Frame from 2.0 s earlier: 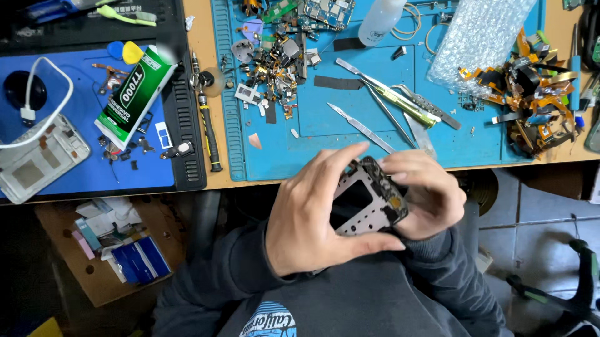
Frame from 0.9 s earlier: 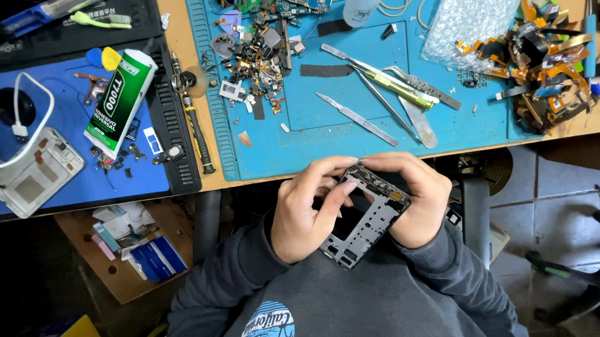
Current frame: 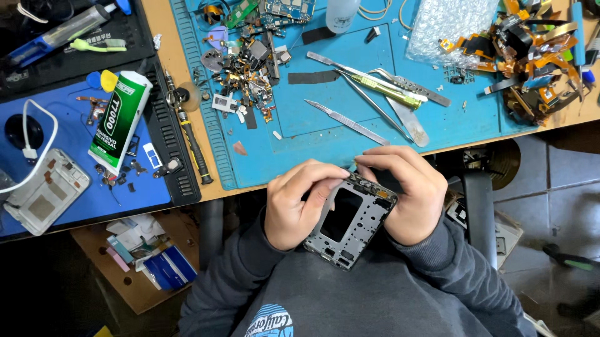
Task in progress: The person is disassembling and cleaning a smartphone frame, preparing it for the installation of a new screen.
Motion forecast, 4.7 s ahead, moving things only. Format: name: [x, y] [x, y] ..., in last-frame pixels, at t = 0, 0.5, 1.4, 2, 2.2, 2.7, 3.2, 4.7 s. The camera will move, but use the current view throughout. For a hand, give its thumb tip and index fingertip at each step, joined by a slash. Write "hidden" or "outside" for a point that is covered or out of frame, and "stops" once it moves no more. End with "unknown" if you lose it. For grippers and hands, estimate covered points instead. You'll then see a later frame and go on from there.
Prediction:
smartphone mid-frame: [350, 220] [320, 210] [325, 181] [328, 152] [324, 154] [319, 155] [321, 154] [325, 156]
tiny green phone component: [352, 168] [413, 134] hidden hidden hidden hidden hidden hidden
left hand: [336, 175]/[346, 176] [301, 170]/[308, 156] [305, 205]/[279, 185] [332, 227]/[338, 222] [311, 243]/[312, 243] [309, 251]/[312, 254] [308, 245]/[310, 245] [308, 246]/[309, 248]
right hand: [359, 161]/[359, 162] [417, 134]/[423, 127] [339, 174]/[341, 149] [376, 198]/[369, 164] [379, 199]/[364, 164] [376, 199]/[357, 167] [380, 198]/[360, 169] [382, 202]/[360, 174]

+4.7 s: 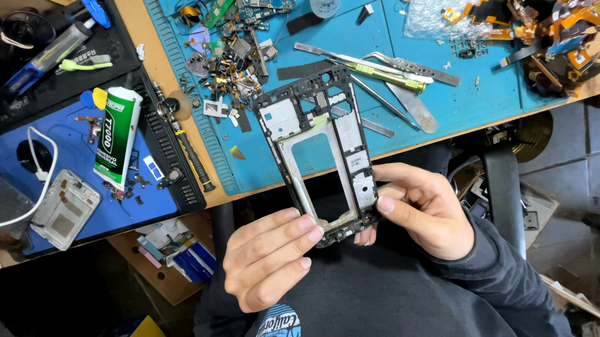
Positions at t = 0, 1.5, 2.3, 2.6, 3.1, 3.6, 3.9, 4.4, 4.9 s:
smartphone mid-frame: [318, 157] [288, 149] stops
double-ended metal spudger: [381, 99] [381, 99] [393, 93] [383, 122] [401, 118] [413, 128] [414, 132] [376, 152] [366, 151]
left hand: [302, 258]/[303, 260] [294, 166]/[282, 115] [334, 168]/[302, 117] [333, 166]/[302, 116] [332, 164]/[303, 116] [337, 154]/[313, 119] [341, 154]/[320, 123] [342, 152]/[350, 141] [331, 175]/[331, 161]
right hand: [381, 202]/[358, 173] [364, 106]/[369, 92] [410, 108]/[401, 91] [374, 120]/[396, 129] [392, 117]/[401, 122] [413, 118]/[410, 121] [412, 124]/[414, 129] [382, 152]/[392, 150] [377, 153]/[365, 136]

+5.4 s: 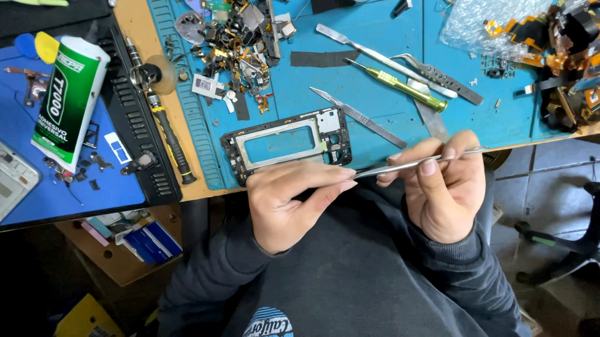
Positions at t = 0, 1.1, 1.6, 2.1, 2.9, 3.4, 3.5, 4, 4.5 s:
double-ended metal spudger: [408, 165] [398, 192] [369, 197] [362, 183] [361, 191] [359, 184] [368, 195] [408, 251] [393, 200]
left hand: [352, 185]/[349, 176] [343, 157]/[340, 118] [345, 158]/[339, 116] [349, 131]/[347, 123] [345, 132]/[344, 131] [338, 133]/[333, 133] [334, 131]/[329, 132] [408, 225]/[420, 213] [381, 190]/[382, 169]
right hand: [429, 163]/[443, 160] [390, 194]/[403, 210] [362, 196]/[346, 194] [362, 195]/[348, 193] [373, 210]/[358, 200] [369, 207]/[355, 193] [372, 216]/[362, 196] [421, 217]/[423, 198] outside

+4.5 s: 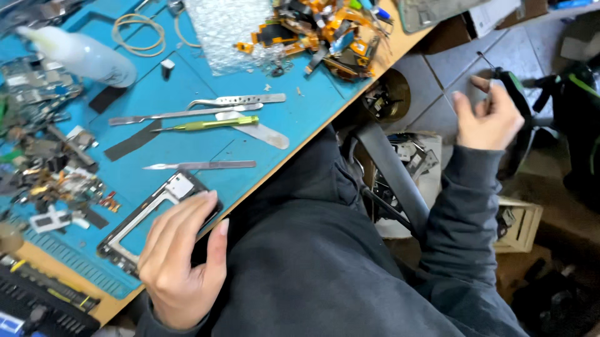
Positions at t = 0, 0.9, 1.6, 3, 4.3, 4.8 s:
smartphone mid-frame: [157, 223] [157, 223] [157, 223] [157, 223] [247, 187] [309, 190]
double-ended metal spudger: [272, 210] [211, 159] stops
curved perforated metal tweezers: [239, 100] [230, 95] [232, 147] [311, 56] [259, 111] [259, 111]
left hand: [221, 220]/[216, 201] [216, 210]/[149, 189] [215, 211]/[142, 192] [214, 211]/[148, 189] [252, 310]/[223, 299] [255, 233]/[264, 218]
right hand: [457, 94]/[470, 81] [220, 95]/[225, 91] [229, 149]/[200, 155] [313, 59]/[290, 53] [290, 168]/[282, 157] [350, 165]/[341, 159]

